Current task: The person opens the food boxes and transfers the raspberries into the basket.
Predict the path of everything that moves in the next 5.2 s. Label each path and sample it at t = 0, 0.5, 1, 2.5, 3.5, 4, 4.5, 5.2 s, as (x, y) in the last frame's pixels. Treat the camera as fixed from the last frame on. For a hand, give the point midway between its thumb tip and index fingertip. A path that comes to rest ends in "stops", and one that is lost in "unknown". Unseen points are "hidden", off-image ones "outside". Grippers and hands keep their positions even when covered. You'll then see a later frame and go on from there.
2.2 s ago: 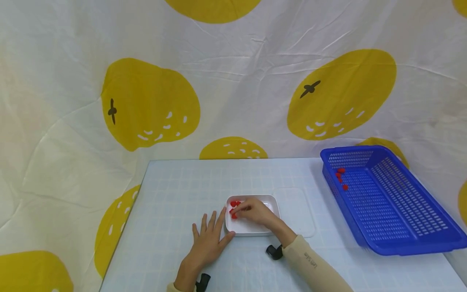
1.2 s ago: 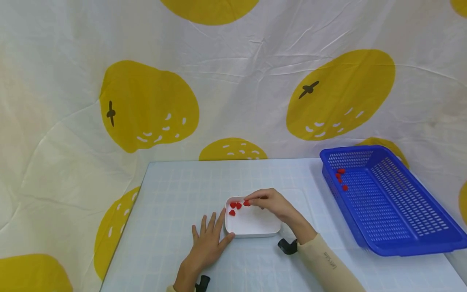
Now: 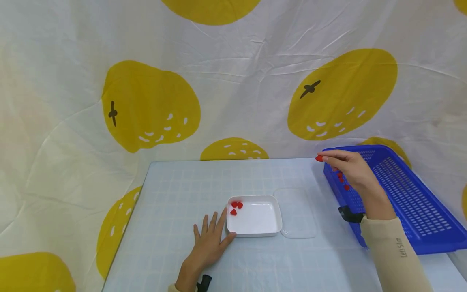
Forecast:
red raspberry: (319, 158) (346, 160) (345, 168) stops
right hand: (323, 157) (349, 159) (349, 166) (259, 187) (233, 208) (232, 213) (233, 216) (233, 217)

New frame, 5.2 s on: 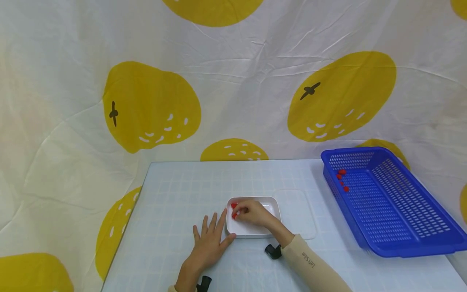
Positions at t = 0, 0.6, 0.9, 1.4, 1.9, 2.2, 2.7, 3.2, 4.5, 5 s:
red raspberry: (235, 215) (235, 214) (237, 210) (246, 204) (262, 195) (274, 190) (308, 176) (342, 165) hidden hidden
right hand: (233, 218) (234, 215) (236, 211) (244, 204) (261, 196) (275, 191) (312, 178) (345, 165) (338, 161) (301, 169)

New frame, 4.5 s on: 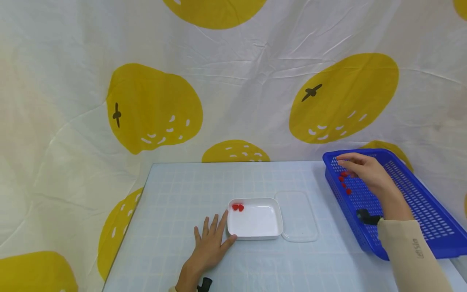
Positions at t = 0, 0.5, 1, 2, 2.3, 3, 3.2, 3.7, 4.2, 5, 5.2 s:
right hand: (340, 162) (303, 170) (268, 183) (243, 203) (241, 208) (243, 215) stops

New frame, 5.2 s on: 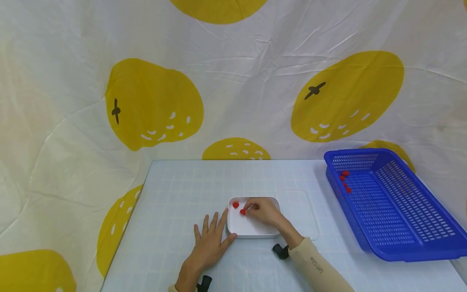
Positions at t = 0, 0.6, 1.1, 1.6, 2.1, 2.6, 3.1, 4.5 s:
red raspberry: (243, 212) (247, 208) (255, 203) (270, 197) (294, 187) (333, 171) (348, 171) hidden
right hand: (245, 213) (248, 210) (257, 205) (271, 199) (297, 188) (338, 174) (351, 173) (321, 164)

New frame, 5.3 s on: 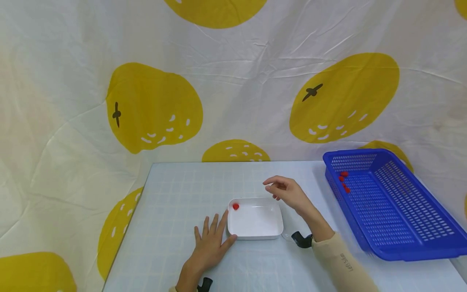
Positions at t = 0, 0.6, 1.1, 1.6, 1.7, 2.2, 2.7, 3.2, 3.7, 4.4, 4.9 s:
red raspberry: (236, 206) (236, 206) (236, 207) (237, 208) (237, 211) (238, 214) (238, 214) (238, 213) (244, 208) (269, 194) (297, 183)
right hand: (265, 187) (242, 205) (236, 213) (237, 212) (237, 214) (238, 217) (238, 217) (239, 216) (243, 211) (268, 197) (298, 185)

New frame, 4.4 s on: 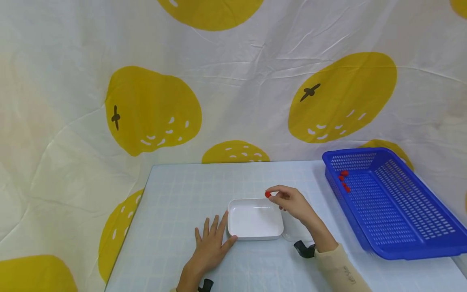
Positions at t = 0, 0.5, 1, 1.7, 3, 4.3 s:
red raspberry: (268, 195) (296, 183) (336, 165) (346, 172) hidden (353, 174)
right hand: (268, 197) (297, 185) (338, 167) (349, 173) (330, 159) (270, 193)

